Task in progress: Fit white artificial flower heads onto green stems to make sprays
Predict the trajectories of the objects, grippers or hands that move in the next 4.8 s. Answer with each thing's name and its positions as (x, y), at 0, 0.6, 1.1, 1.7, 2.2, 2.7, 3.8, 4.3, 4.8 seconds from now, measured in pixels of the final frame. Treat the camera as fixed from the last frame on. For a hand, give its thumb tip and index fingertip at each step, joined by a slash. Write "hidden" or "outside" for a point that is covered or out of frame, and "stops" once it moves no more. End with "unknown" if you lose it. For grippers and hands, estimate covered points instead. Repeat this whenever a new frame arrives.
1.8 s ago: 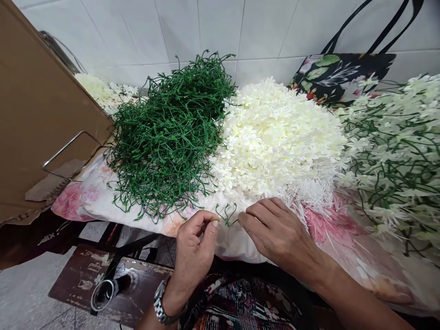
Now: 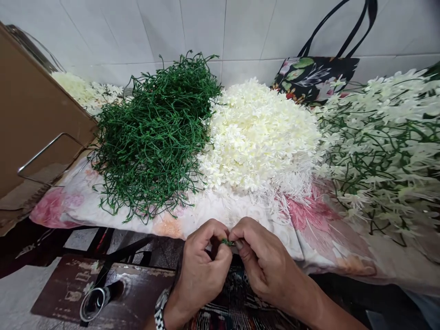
green forked stem: (228, 243) (228, 244) (231, 244) (232, 234) (233, 235) hidden (244, 223) (208, 223) (209, 214)
left hand: (220, 245)/(225, 249) (228, 247)/(224, 249) (229, 249)/(226, 251) (230, 245)/(224, 240) (226, 234)/(235, 243) (229, 243)/(231, 255) (258, 231)/(255, 236) (218, 213)/(219, 220) (219, 210)/(219, 209)
right hand: (241, 240)/(232, 246) (238, 239)/(233, 247) (238, 243)/(230, 241) (239, 233)/(232, 235) (236, 240)/(239, 248) (257, 266)/(258, 284) (247, 252)/(237, 255) (261, 229)/(244, 225) (232, 190)/(231, 196)

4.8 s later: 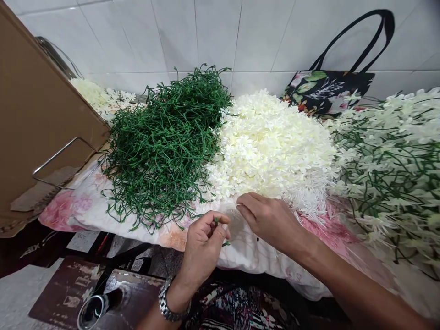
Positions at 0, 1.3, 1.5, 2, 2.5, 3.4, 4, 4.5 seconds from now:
green forked stem: (219, 229) (230, 246) (233, 251) (235, 256) (236, 252) (253, 265) (255, 259) (249, 255)
white flower head: hidden (248, 245) (251, 251) (256, 258) (255, 259) (268, 263) (260, 256) (258, 254)
thin white stamen piece: hidden (267, 244) (277, 256) (264, 260) hidden hidden hidden hidden
left hand: (229, 225)/(229, 224) (252, 242)/(242, 241) (255, 250)/(246, 247) (258, 256)/(252, 254) (257, 257)/(255, 257) (256, 258)/(271, 259) (258, 257)/(261, 283) (251, 253)/(256, 261)
right hand: (242, 203)/(240, 209) (286, 251)/(273, 259) (286, 255)/(284, 260) (266, 259)/(264, 262) (265, 264)/(257, 263) (276, 259)/(276, 266) (267, 257)/(265, 264) (265, 255)/(262, 261)

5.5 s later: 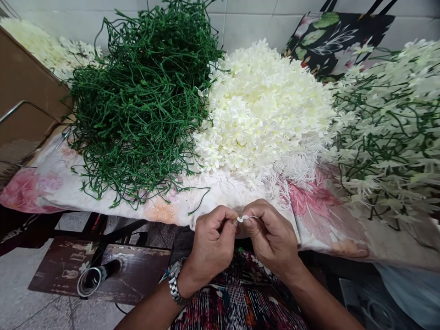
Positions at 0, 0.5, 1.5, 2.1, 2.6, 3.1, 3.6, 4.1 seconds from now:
green forked stem: (235, 222) (234, 220) (238, 224) (240, 221) (235, 223) (227, 216) (220, 208) (226, 202)
white flower head: (241, 219) (238, 218) (245, 221) (244, 217) (230, 220) (215, 223) (205, 206) (213, 203)
left hand: (234, 219)/(238, 230) (233, 219)/(238, 229) (233, 223)/(241, 231) (233, 217)/(243, 227) (232, 212)/(232, 213) (256, 229)/(241, 234) (231, 203)/(228, 212) (235, 201)/(233, 197)
right hand: (247, 216)/(245, 225) (245, 217)/(242, 224) (255, 223)/(249, 228) (249, 215)/(246, 222) (246, 238)/(246, 233) (247, 241)/(229, 238) (261, 177)/(263, 187) (262, 182)/(260, 192)

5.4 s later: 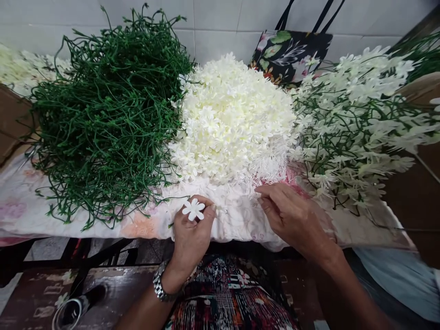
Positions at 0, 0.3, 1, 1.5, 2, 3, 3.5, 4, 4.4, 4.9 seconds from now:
green forked stem: (210, 209) (208, 208) (200, 213) (199, 216) (198, 218) (211, 223) (213, 223) (202, 231) (201, 230) (208, 228)
white flower head: (193, 209) (193, 208) (189, 208) (186, 214) (185, 216) (191, 238) (203, 238) (208, 236) (206, 234) (203, 240)
white flower head: (221, 211) (220, 210) (219, 214) (220, 218) (218, 222) (223, 223) (220, 221) stops
thin white stamen piece: (257, 192) (249, 197) (225, 210) (225, 215) hidden hidden hidden hidden hidden hidden
left hand: (211, 206)/(210, 210) (213, 206)/(209, 209) (219, 208)/(209, 224) (219, 211)/(215, 220) (222, 217)/(214, 218) (210, 222)/(221, 230) (210, 227)/(209, 243) (206, 229)/(202, 240) (208, 225)/(207, 241) (209, 229)/(210, 244)
right hand: (262, 199)/(255, 198) (244, 231)/(242, 229) (229, 212)/(226, 217) (230, 215)/(225, 218) (226, 219)/(223, 222) (229, 219)/(230, 225) (226, 217)/(222, 225) (220, 215)/(220, 223) (220, 216)/(218, 223) (232, 225)/(221, 226)

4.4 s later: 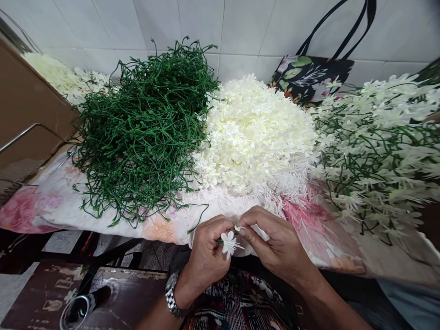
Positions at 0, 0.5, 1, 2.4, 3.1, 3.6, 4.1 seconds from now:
green forked stem: (223, 238) (230, 238) (231, 237) (234, 243) hidden hidden hidden
green forked stem: (206, 205) (206, 205) (206, 205) (206, 205) (206, 205) (210, 212) (237, 221)
white flower head: (228, 243) (225, 249) (233, 250) (234, 261) hidden hidden hidden
white flower head: (238, 228) (241, 230) (240, 229) (244, 236) hidden hidden hidden
thin white stamen piece: (238, 246) (235, 252) (240, 254) (243, 264) hidden hidden hidden
left hand: (230, 234)/(230, 251) (231, 239)/(233, 254) (227, 242)/(231, 253) (229, 244)/(232, 264) (229, 237)/(239, 209) (194, 219)/(200, 229) (214, 233)/(227, 232)
right hand: (244, 227)/(241, 234) (256, 237)/(246, 236) (250, 232)/(243, 240) (253, 238)/(249, 242) (324, 203)/(323, 206) unknown

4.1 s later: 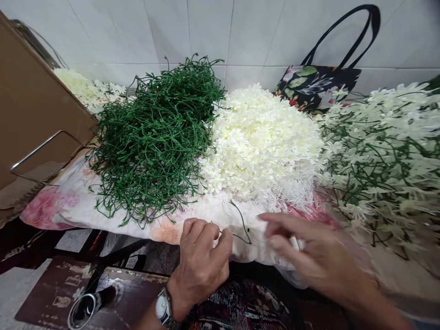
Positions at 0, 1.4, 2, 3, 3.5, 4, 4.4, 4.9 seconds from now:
green forked stem: (242, 225) (225, 221) (218, 224) (221, 182) (218, 220) (223, 215) (218, 218) (217, 216)
white flower head: hidden hidden hidden (230, 179) (228, 217) (230, 214) (230, 217) (237, 220)
thin white stamen piece: hidden (286, 220) (259, 224) (251, 215) (253, 216) (252, 217) (252, 218) (250, 221)
left hand: (219, 235)/(232, 234) (234, 223)/(239, 225) (227, 223)/(234, 230) (219, 181)/(227, 185) (211, 222)/(225, 222) (220, 214)/(226, 221) (222, 214)/(228, 222) (232, 218)/(232, 228)
right hand: (257, 242)/(252, 243) (293, 221)/(289, 225) (265, 223)/(262, 230) (258, 214)/(253, 220) (260, 215)/(255, 221) (258, 217)/(254, 222) (259, 217)/(253, 221) (254, 223)/(251, 225)

